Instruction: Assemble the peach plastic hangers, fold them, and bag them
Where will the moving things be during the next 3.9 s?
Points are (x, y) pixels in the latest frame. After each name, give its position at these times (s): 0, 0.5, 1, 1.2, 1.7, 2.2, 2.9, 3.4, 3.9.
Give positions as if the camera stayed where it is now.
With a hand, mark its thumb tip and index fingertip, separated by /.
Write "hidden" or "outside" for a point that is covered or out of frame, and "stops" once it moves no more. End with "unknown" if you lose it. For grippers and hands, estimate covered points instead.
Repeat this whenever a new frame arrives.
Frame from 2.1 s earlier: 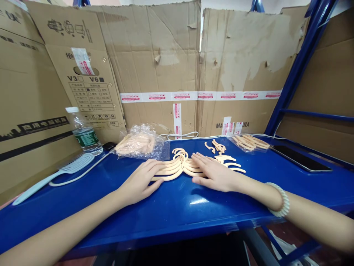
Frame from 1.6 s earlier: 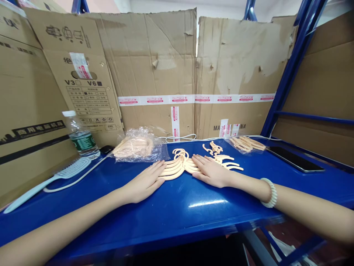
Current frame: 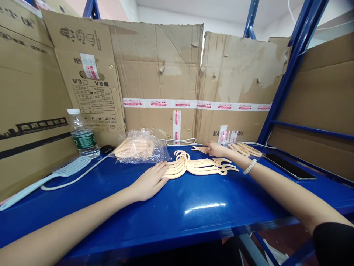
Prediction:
left hand: (168, 178)/(170, 166) (168, 178)/(171, 165) (170, 176)/(171, 165) (170, 172)/(171, 162) (143, 154)/(151, 150) (131, 149)/(133, 142) (146, 153)/(140, 137) (144, 152)/(136, 141) (150, 154)/(152, 140)
right hand: (205, 151)/(202, 146) (207, 148)/(205, 145) (203, 173)/(201, 158) (201, 168)/(200, 156) (203, 164)/(198, 151) (203, 163)/(198, 153) (211, 148)/(208, 146) (209, 146)/(207, 144) (205, 147)/(206, 145)

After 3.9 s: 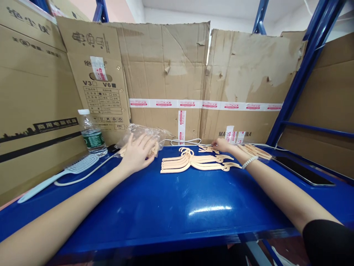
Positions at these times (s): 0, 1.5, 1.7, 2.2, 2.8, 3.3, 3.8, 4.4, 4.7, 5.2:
peach plastic hanger: (191, 165) (191, 165) (191, 165) (191, 165) (191, 163) (194, 160) (196, 159) (194, 161) (195, 161) (197, 164)
peach hanger end piece: hidden (203, 146) (205, 144) (174, 164) (161, 155) (149, 153) (150, 158) (152, 160) stops
left hand: (155, 153)/(157, 140) (187, 205)/(196, 201) (186, 202)/(196, 199) (186, 172)/(178, 174) (170, 159)/(168, 160) (162, 161)/(160, 160) (165, 164)/(161, 165) (166, 168)/(161, 169) (165, 168)/(161, 168) (166, 174)/(159, 171)
right hand: (211, 148)/(211, 146) (204, 148)/(205, 145) (205, 144)/(206, 143) (181, 171)/(181, 170) (203, 170)/(201, 167) (208, 167)/(209, 168) (209, 164)/(204, 164) (210, 163)/(203, 162) (210, 163)/(204, 163) (211, 164)/(203, 165)

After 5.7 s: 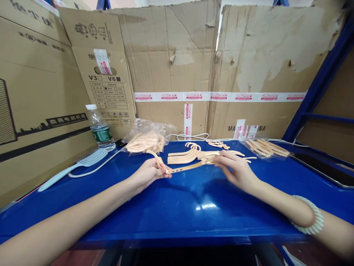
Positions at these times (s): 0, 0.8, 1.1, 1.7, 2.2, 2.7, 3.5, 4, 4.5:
peach plastic hanger: (205, 161) (204, 148) (209, 142) (201, 162) (201, 165) (199, 159) stops
peach hanger end piece: (158, 159) (151, 154) (154, 152) (154, 174) (155, 176) (155, 176) (155, 176) (158, 168) (158, 168)
left hand: (169, 172)/(163, 168) (169, 161)/(165, 160) (169, 155)/(171, 162) (185, 197)/(191, 185) (195, 210)/(199, 183) (204, 177)/(193, 158) (212, 224)/(223, 203) (145, 172)/(143, 169) (149, 170)/(147, 170)
right hand: (219, 163)/(211, 164) (215, 162)/(208, 157) (219, 156)/(213, 153) (213, 172)/(212, 175) (206, 174)/(204, 159) (200, 166)/(203, 152) (225, 154)/(222, 154) (250, 171)/(248, 168) (250, 168)/(250, 166)

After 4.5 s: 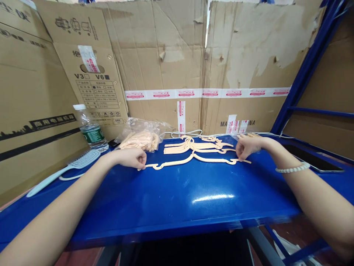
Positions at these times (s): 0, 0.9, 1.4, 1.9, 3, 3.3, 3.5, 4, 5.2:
peach plastic hanger: (190, 148) (190, 148) (190, 148) (190, 148) (190, 148) (191, 147) (191, 147) (192, 138) (202, 151)
peach hanger end piece: hidden hidden hidden (216, 139) (170, 149) (153, 136) (151, 137) (148, 137) (154, 146)
left hand: (144, 168)/(142, 169) (146, 167)/(143, 167) (153, 156)/(147, 158) (156, 159)/(152, 160) (179, 158)/(175, 159) (161, 143)/(158, 144) (157, 141)/(155, 142) (161, 142)/(159, 143) (165, 159)/(161, 158)
right hand: (240, 160)/(241, 159) (239, 160)/(243, 157) (229, 140)/(228, 140) (218, 141)/(217, 141) (190, 154)/(191, 157) (206, 150)/(206, 151) (204, 151)/(204, 153) (206, 142)/(209, 142) (218, 158)/(212, 155)

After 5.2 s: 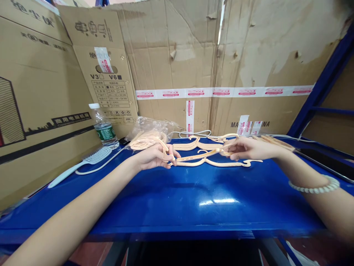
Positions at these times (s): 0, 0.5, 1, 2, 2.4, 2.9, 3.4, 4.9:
peach plastic hanger: (213, 152) (215, 154) (215, 155) (213, 131) (204, 147) (205, 163) (208, 163) (204, 164)
peach hanger end piece: (164, 146) (165, 147) (166, 146) (159, 138) (156, 149) (159, 163) (165, 164) (160, 165)
left hand: (175, 159)/(170, 158) (177, 160)/(172, 158) (179, 161)/(173, 158) (171, 140)/(170, 140) (158, 149)/(156, 146) (159, 163)/(156, 162) (169, 161)/(168, 158) (160, 168)/(163, 167)
right hand: (230, 160)/(223, 157) (230, 161)/(222, 155) (230, 162)/(223, 158) (225, 148)/(221, 146) (220, 163)/(214, 158) (225, 175)/(225, 175) (233, 169)/(229, 164) (243, 169)/(242, 163)

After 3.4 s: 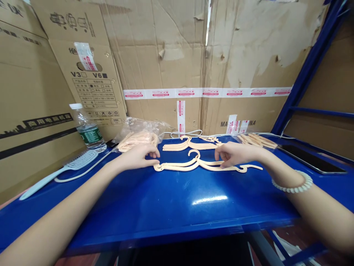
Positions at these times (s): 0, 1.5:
left hand: (160, 163)/(158, 160) (150, 170)/(154, 169)
right hand: (222, 168)/(219, 163) (232, 167)/(231, 161)

